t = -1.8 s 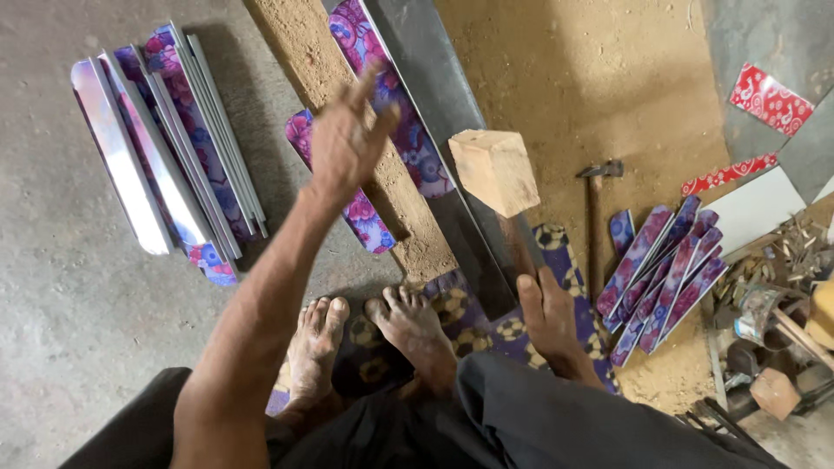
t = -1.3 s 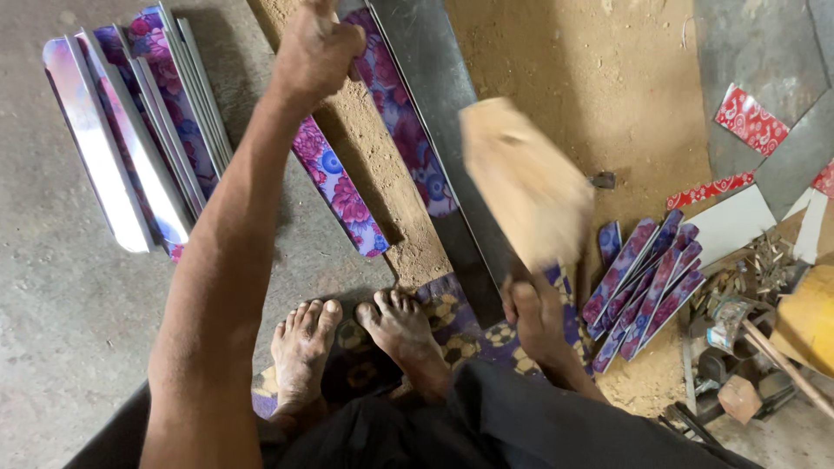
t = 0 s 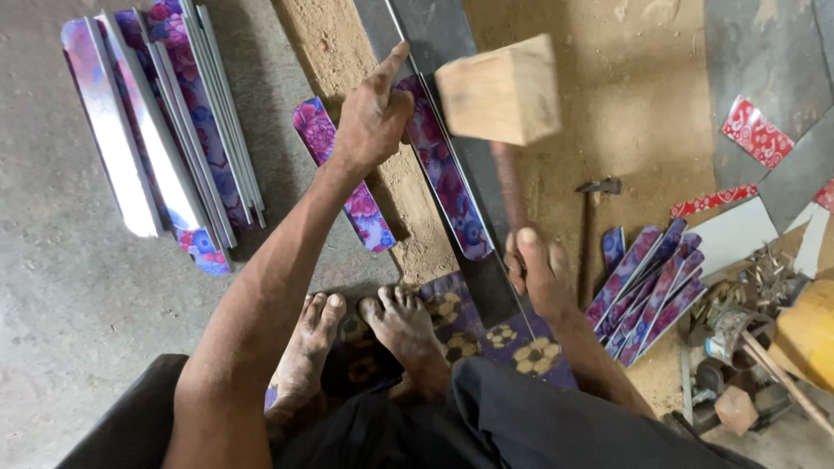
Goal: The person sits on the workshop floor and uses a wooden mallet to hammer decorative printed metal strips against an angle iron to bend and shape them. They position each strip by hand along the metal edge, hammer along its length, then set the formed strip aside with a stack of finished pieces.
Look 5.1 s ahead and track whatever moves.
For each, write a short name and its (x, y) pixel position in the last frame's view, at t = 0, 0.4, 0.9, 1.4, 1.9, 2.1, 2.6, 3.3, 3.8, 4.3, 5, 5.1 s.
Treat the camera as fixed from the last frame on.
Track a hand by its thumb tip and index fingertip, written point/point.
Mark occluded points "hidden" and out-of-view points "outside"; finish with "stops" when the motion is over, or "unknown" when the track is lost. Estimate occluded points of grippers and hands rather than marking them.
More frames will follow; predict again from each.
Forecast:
wooden mallet: (502, 120) (525, 106) (499, 95) (579, 114) (555, 170) (499, 196) (689, 286) (627, 302) (579, 190) (473, 128) (520, 205) (517, 216)
left hand: (392, 104)/(393, 47) (392, 107)/(394, 53) (399, 97)/(396, 50) (401, 95)/(396, 57) (401, 93)/(403, 76) (398, 91)/(402, 75) (392, 82)/(397, 68) (394, 84)/(399, 72) (393, 84)/(396, 72) (392, 84)/(394, 72) (413, 63)/(406, 51) (421, 64)/(413, 49)
right hand: (533, 235)/(512, 254) (530, 217)/(510, 241) (531, 223)/(509, 245) (544, 230)/(521, 249) (555, 281)/(530, 299) (541, 300)/(525, 320) (399, 316)/(404, 309) (409, 306)/(418, 290) (537, 279)/(527, 279) (525, 248)/(520, 244) (533, 289)/(522, 302) (530, 303)/(521, 310)

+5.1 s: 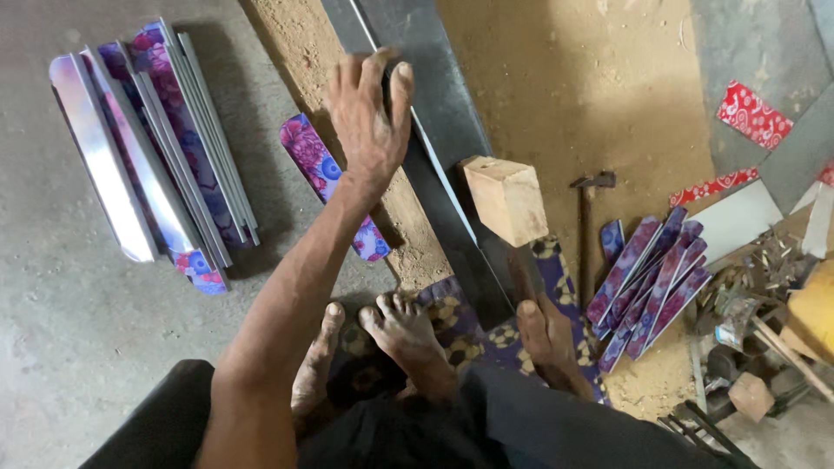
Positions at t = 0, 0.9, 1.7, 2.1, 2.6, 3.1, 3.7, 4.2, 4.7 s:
wooden mallet: (508, 215) (520, 275) (502, 209) (475, 170) (482, 122) (474, 99) (578, 212) (614, 225) (627, 233)
purple floral metal strip: (435, 159) (427, 161) (416, 161) (422, 165) (424, 166) (422, 159) (422, 170) (432, 161) (479, 153)
long thin metal rod: (399, 89) (402, 95) (397, 89) (395, 86) (396, 84) (386, 71) (393, 93) (381, 65) (454, 82)
left hand: (395, 71)/(387, 56) (389, 66)/(399, 58) (389, 67)/(400, 57) (379, 74)/(392, 39) (378, 74)/(386, 33) (371, 77)/(372, 32) (467, 204)/(479, 159) (463, 190)/(448, 166) (503, 200)/(483, 180)
right hand: (526, 302)/(518, 309) (373, 319)/(369, 307) (515, 296)/(512, 298) (505, 265)/(494, 271) (501, 231)/(491, 237) (502, 226)/(494, 235) (541, 292)/(544, 297) (550, 303)/(554, 314) (548, 301)/(549, 307)

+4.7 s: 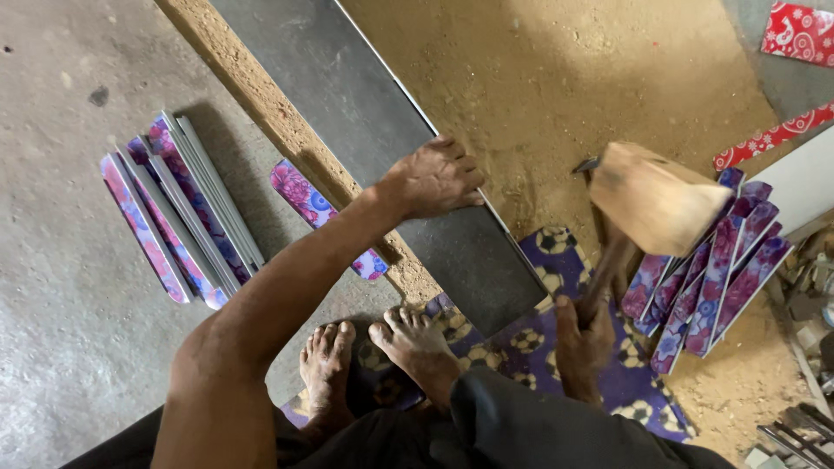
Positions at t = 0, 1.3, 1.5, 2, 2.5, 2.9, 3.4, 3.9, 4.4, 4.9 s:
wooden mallet: (645, 218) (465, 67) (525, 37) (567, 34) (500, 73) (466, 75) (521, 99) (552, 109) (686, 155) (584, 175)
purple floral metal strip: (453, 163) (447, 148) (446, 145) (449, 148) (449, 146) (448, 149) (448, 146) (446, 145) (452, 152) (454, 155)
long thin metal rod: (412, 102) (410, 95) (411, 95) (410, 95) (411, 94) (411, 99) (411, 93) (413, 99) (423, 112) (424, 114)
left hand: (483, 206)/(467, 188) (500, 221)/(478, 188) (501, 219)/(478, 190) (502, 223)/(480, 191) (503, 222)/(483, 191) (503, 228)/(482, 196) (502, 218)/(486, 193) (413, 83)/(408, 77) stops
right hand: (564, 304)/(567, 310) (526, 160)/(520, 189) (545, 150)/(532, 176) (566, 163)/(554, 178) (537, 173)/(533, 178) (531, 177)/(531, 180) (514, 210)/(521, 212) (536, 227)/(532, 227) (591, 245)/(588, 230) (600, 272)/(593, 267)

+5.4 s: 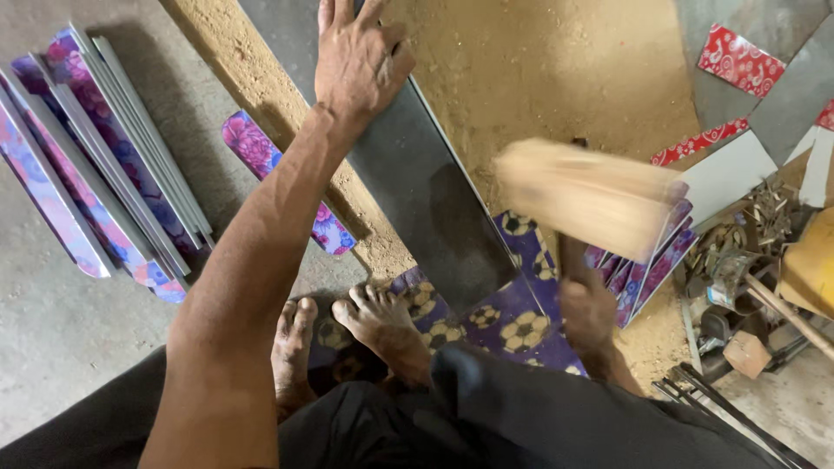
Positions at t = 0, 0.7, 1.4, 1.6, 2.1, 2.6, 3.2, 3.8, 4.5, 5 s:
wooden mallet: (584, 215) (571, 208) (582, 227) (612, 265) (580, 279) (668, 310) (549, 254) (557, 246) (673, 246) (570, 219)
purple floral metal strip: (442, 133) (447, 147) (467, 187) (468, 187) (468, 186) (472, 188) (469, 179) (465, 169) stops
long thin metal rod: (416, 86) (422, 98) (435, 124) (438, 130) (438, 131) (443, 130) (432, 114) (435, 108) stops
left hand: (404, 53)/(394, 45) (422, 74)/(413, 60) (484, 187)/(469, 176) (480, 190)/(466, 180) (482, 191)/(469, 178) (484, 191)/(471, 179) (473, 157)/(463, 135) (455, 139)/(445, 128) (461, 139)/(451, 123) (458, 144)/(446, 133)
right hand: (586, 284)/(567, 277) (550, 289)/(543, 286) (534, 302)/(536, 312) (571, 322)/(570, 325) (589, 342)/(576, 341) (595, 340)/(581, 332) (567, 323)/(570, 327) (345, 317)/(337, 302) (607, 306)/(596, 295) (566, 285)/(569, 284)

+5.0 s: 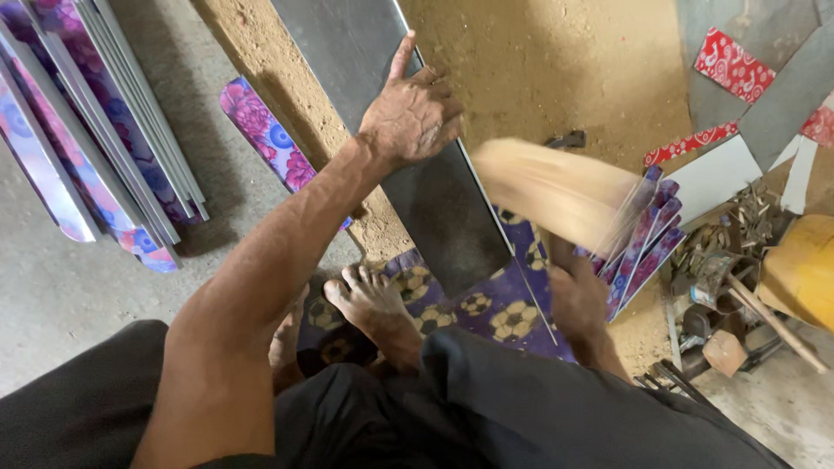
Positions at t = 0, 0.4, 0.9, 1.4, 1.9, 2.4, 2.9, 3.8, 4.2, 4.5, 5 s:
wooden mallet: (564, 208) (543, 183) (570, 167) (587, 177) (503, 118) (623, 69) (592, 113) (465, 13) (530, 69) (544, 103) (508, 123)
purple floral metal strip: (464, 154) (465, 156) (461, 143) (469, 160) (464, 153) (463, 150) (410, 145) (412, 96) (412, 94) (413, 97) (416, 103)
long thin metal rod: (433, 86) (433, 87) (431, 78) (433, 81) (431, 85) (425, 67) (383, 42) (392, 14) (398, 32) (398, 38) outside
left hand: (459, 125)/(448, 114) (464, 124)/(459, 108) (489, 196)/(473, 186) (500, 219)/(493, 220) (490, 209)/(475, 212) (499, 207)/(489, 207) (431, 226)/(436, 184) (418, 129)/(378, 20) stops
right hand: (557, 273)/(560, 273) (552, 264)/(552, 267) (516, 245)/(513, 231) (533, 250)/(528, 238) (532, 216)/(531, 218) (584, 190)/(567, 200) (569, 209)/(548, 187) (508, 118)/(499, 141) (543, 159)/(530, 174) (556, 181)/(540, 191) (536, 204)/(530, 213)

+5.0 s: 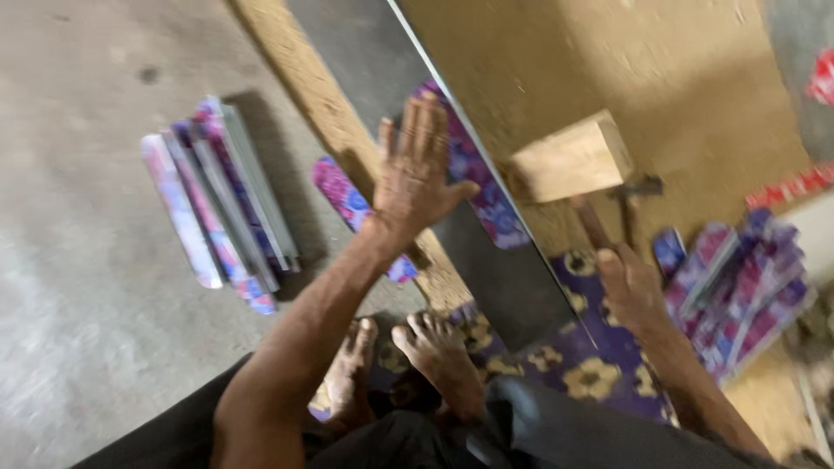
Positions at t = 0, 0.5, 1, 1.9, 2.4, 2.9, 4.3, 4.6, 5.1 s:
wooden mallet: (573, 176) (572, 181) (572, 181) (572, 181) (572, 181) (572, 181) (574, 177) (592, 162) (484, 180)
purple floral metal strip: (474, 169) (496, 205) (455, 280) hidden hidden hidden (736, 349) stops
purple floral metal strip: (362, 219) (362, 219) (362, 219) (362, 219) (373, 221) (401, 136) (396, 151) stops
long thin metal rod: (440, 86) (422, 57) (290, 61) (253, 81) (422, 73) (404, 53) (387, 109) (395, 114) (404, 122)
left hand: (477, 190)/(436, 107) (490, 192)/(455, 137) (301, 79)/(315, 64) (251, 80)/(263, 65) (387, 201)/(383, 208) (403, 109)/(405, 133) (403, 169)/(393, 130) (402, 178)/(401, 128) (403, 181)/(405, 129)
right hand: (607, 258)/(602, 266) (526, 202)/(528, 200) (494, 268)/(495, 258) (532, 330)/(533, 301) (545, 299)/(543, 288) (540, 297)/(537, 283) (580, 265)/(589, 261) (598, 274)/(610, 270) (540, 291)/(541, 301)

